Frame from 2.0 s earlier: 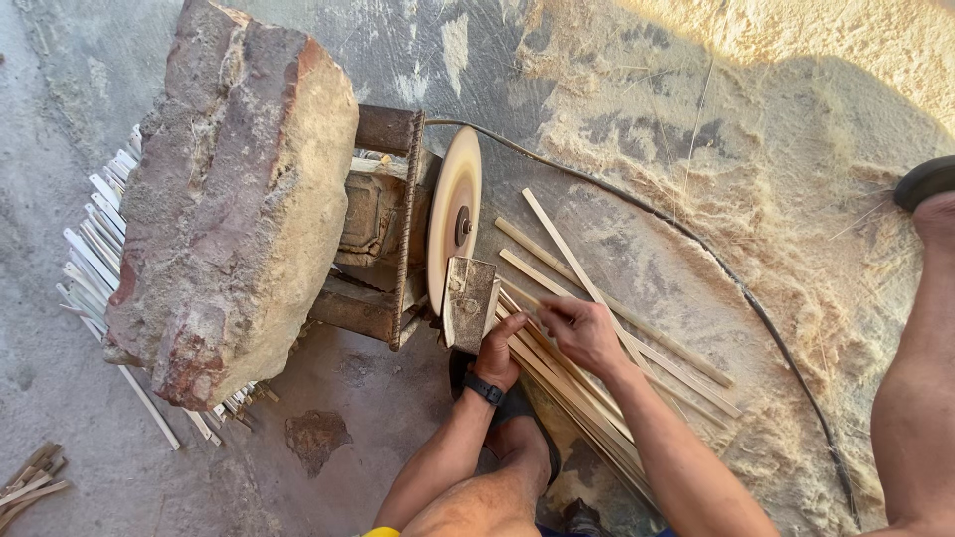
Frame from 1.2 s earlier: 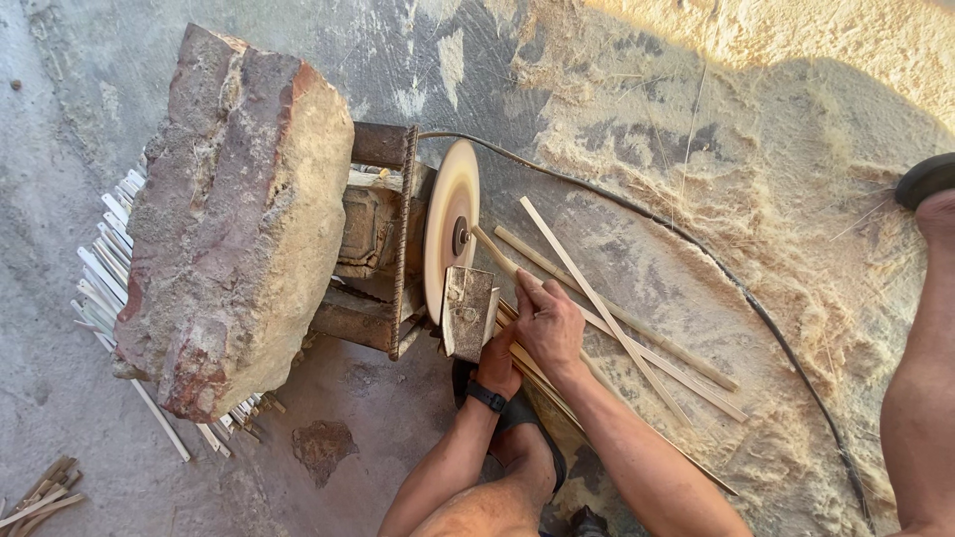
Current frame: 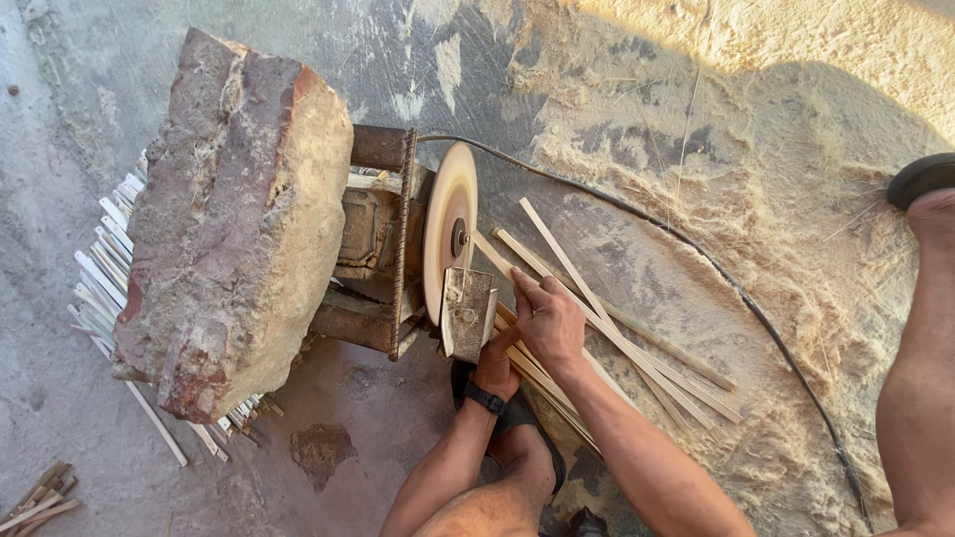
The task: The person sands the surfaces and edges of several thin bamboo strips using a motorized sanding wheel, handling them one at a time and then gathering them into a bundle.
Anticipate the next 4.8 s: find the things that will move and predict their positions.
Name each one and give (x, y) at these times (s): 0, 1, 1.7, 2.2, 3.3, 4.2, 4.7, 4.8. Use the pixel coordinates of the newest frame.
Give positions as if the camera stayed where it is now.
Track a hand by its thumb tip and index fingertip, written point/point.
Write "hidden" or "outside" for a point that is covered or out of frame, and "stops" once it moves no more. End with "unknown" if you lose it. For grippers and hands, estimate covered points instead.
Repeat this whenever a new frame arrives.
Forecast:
bundle of thin bamboo strips: (558, 394) (564, 399) (578, 413) (567, 406) (579, 409) (558, 402) (577, 412) (578, 412)
thin bamboo strip: hidden hidden (608, 398) (577, 357) hidden hidden hidden hidden
thin bamboo strip: hidden hidden hidden hidden (635, 370) (591, 350) hidden hidden
thin bamboo strip: hidden hidden hidden hidden hidden hidden (615, 389) (611, 362)
right hand: (516, 291)/(515, 271) (511, 296)/(506, 288) (545, 335)/(554, 337) (512, 296)/(511, 291) (552, 329)/(550, 328) (515, 285)/(519, 265) (545, 339)/(550, 339) (548, 318)/(545, 311)

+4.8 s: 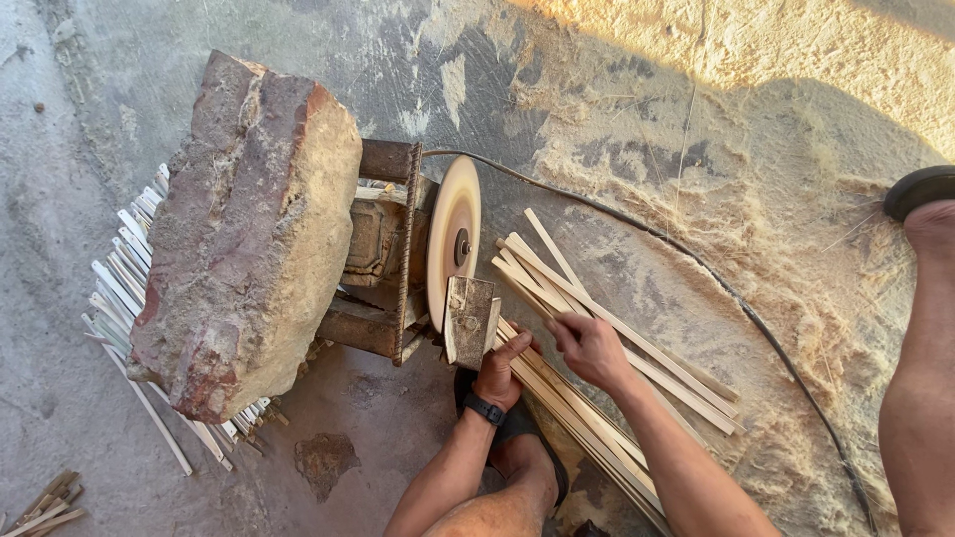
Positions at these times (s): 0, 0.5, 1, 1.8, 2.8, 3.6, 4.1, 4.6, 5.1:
bundle of thin bamboo strips: (582, 424) (569, 415) (577, 419) (567, 414) (560, 411) (580, 421) (559, 407) (557, 411) (581, 420)
thin bamboo strip: (615, 373) (582, 367) hidden hidden hidden hidden hidden hidden hidden
thin bamboo strip: hidden hidden hidden hidden hidden (610, 418) (572, 378) (594, 376) hidden
right hand: (553, 329)/(550, 323) (520, 307)/(517, 290) (541, 320)/(547, 304) (515, 295)/(515, 288) (505, 305)/(506, 295) (540, 343)/(545, 338) (505, 304)/(504, 296) (512, 300)/(514, 283) (543, 323)/(540, 317)

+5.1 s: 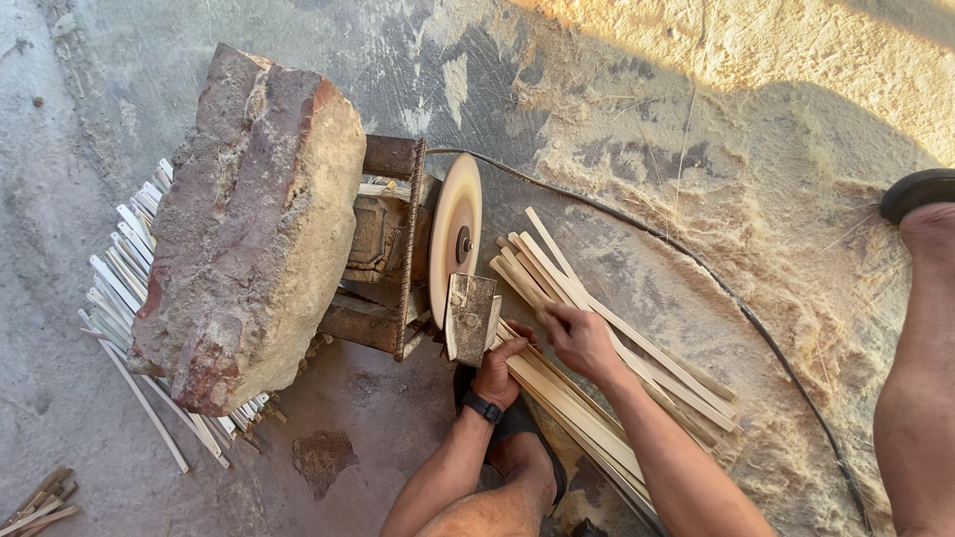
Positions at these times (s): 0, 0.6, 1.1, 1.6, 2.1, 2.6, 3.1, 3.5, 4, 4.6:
bundle of thin bamboo strips: (582, 419) (567, 411) (581, 418) (568, 408) (580, 413) (572, 417) (564, 413) (582, 422) (572, 416) (579, 421)
thin bamboo strip: hidden hidden (619, 401) (600, 356) hidden hidden hidden hidden hidden hidden
thin bamboo strip: hidden hidden hidden hidden hidden hidden hidden (615, 404) (591, 367) hidden
right hand: (544, 322)/(542, 317) (522, 299)/(524, 283) (544, 341)/(544, 338) (510, 289)/(509, 282) (534, 300)/(539, 286) (517, 298)/(515, 289) (516, 295)/(518, 280) (546, 349)/(551, 354) (518, 296)/(518, 299) (545, 337)/(549, 338)

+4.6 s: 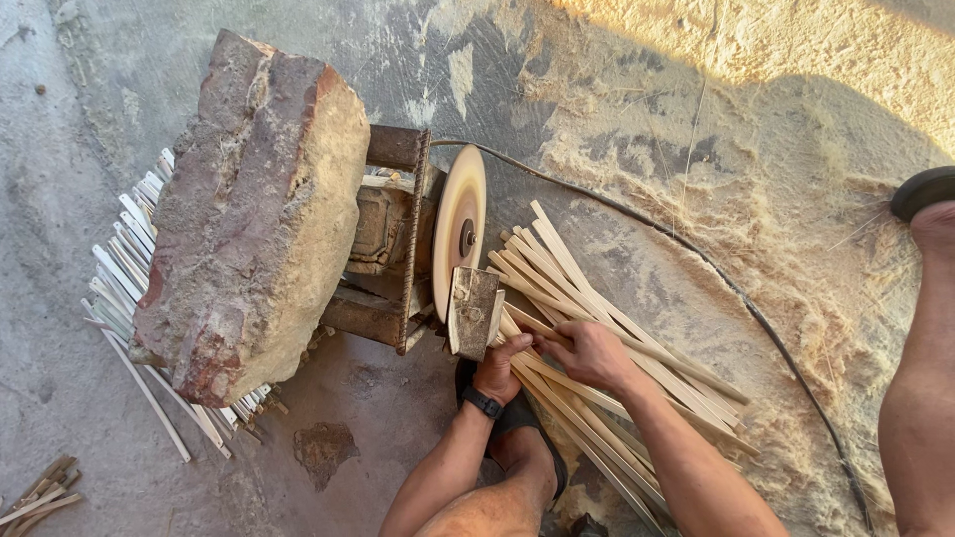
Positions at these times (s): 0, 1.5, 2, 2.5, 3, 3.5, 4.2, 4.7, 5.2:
bundle of thin bamboo strips: (582, 421) (578, 421) (568, 421) (576, 424) (566, 417) (567, 421) (566, 416) (563, 414) (575, 429)
darker thin bamboo strip: (633, 380) (628, 343) stops
thin bamboo strip: hidden hidden hidden (608, 415) (580, 376) (603, 362) hidden hidden hidden
right hand: (548, 336)/(552, 337) (534, 306)/(530, 305) (522, 291)/(524, 280) (539, 346)/(546, 347) (510, 299)/(506, 290) (519, 296)/(520, 276) (519, 303)/(516, 294) (517, 297)/(519, 280) (540, 359)/(546, 349)

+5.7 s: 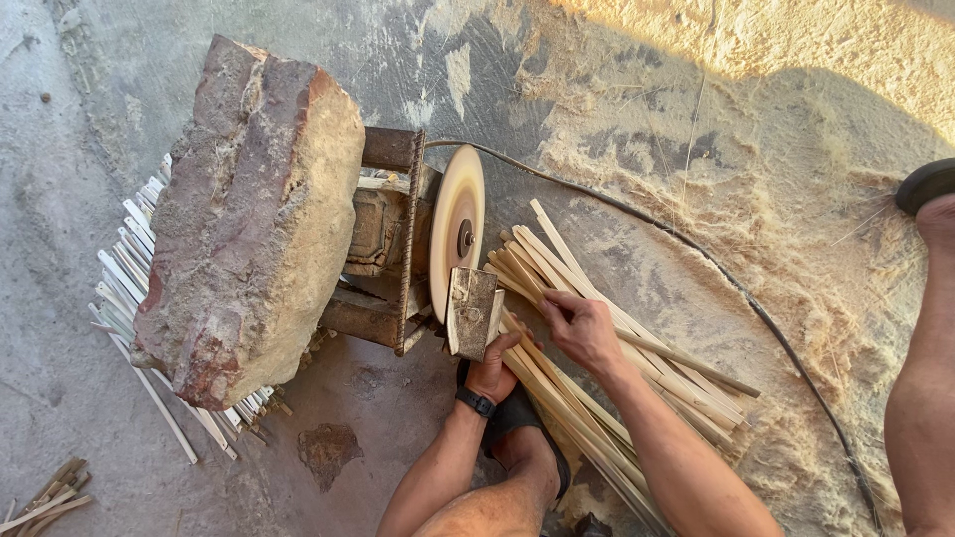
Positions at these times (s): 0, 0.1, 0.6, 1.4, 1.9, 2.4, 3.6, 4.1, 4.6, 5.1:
bundle of thin bamboo strips: (579, 416) (577, 413) (565, 406) (579, 415) (581, 412) (578, 414) (580, 412) (570, 413) (571, 412) (561, 401)
thin bamboo strip: hidden hidden hidden (658, 277) (662, 276) (611, 335) (663, 317) (628, 314) stops
thin bamboo strip: hidden hidden hidden hidden hidden hidden hidden (605, 380) (596, 360) (600, 362)
right hand: (547, 305)/(543, 294) (532, 298)/(529, 287) (518, 287)/(517, 273) (543, 256)/(523, 245) (530, 263)/(522, 248) (518, 276)/(515, 261) (535, 268)/(524, 255) (554, 325)/(554, 322) (530, 299)/(530, 293) (523, 295)/(524, 280)

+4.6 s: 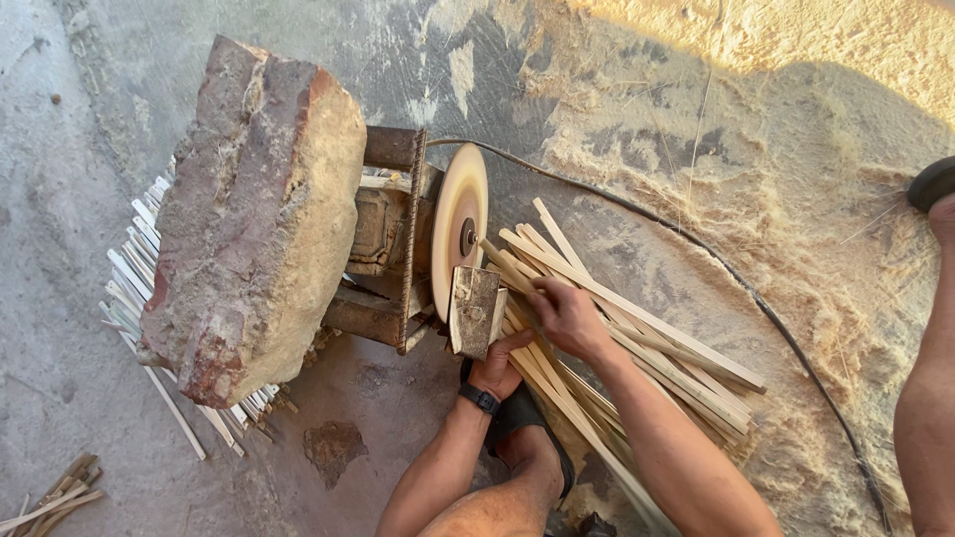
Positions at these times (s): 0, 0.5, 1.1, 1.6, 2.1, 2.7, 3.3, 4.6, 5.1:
thin bamboo strip: hidden hidden (614, 387) (587, 364) hidden hidden hidden hidden hidden
thin bamboo strip: hidden hidden hidden hidden hidden hidden hidden (596, 419) (584, 364)
right hand: (533, 294)/(534, 287) (526, 290)/(528, 274) (545, 325)/(544, 319) (519, 293)/(514, 286) (539, 304)/(545, 283) (517, 292)/(514, 281) (537, 314)/(539, 300) (539, 341)/(544, 334) (524, 289)/(522, 276)

